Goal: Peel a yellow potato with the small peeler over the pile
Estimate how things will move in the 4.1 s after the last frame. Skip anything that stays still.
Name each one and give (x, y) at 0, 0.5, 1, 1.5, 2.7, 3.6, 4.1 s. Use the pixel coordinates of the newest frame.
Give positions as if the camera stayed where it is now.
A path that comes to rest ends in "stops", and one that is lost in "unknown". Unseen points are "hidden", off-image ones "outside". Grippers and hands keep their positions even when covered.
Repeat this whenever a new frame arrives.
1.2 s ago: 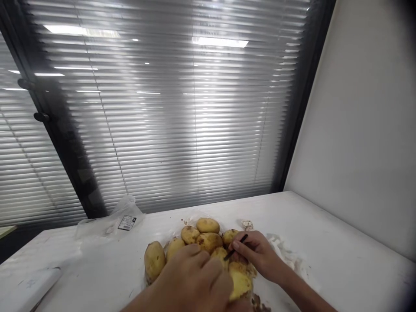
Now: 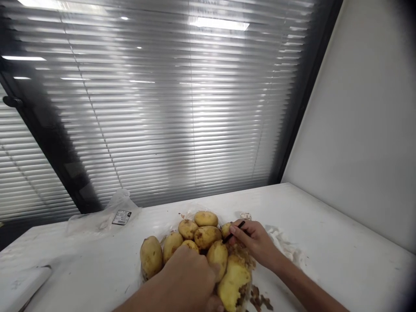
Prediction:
small black peeler: (234, 231) (232, 239) (232, 243) (234, 235) (231, 238) (234, 230) (232, 235)

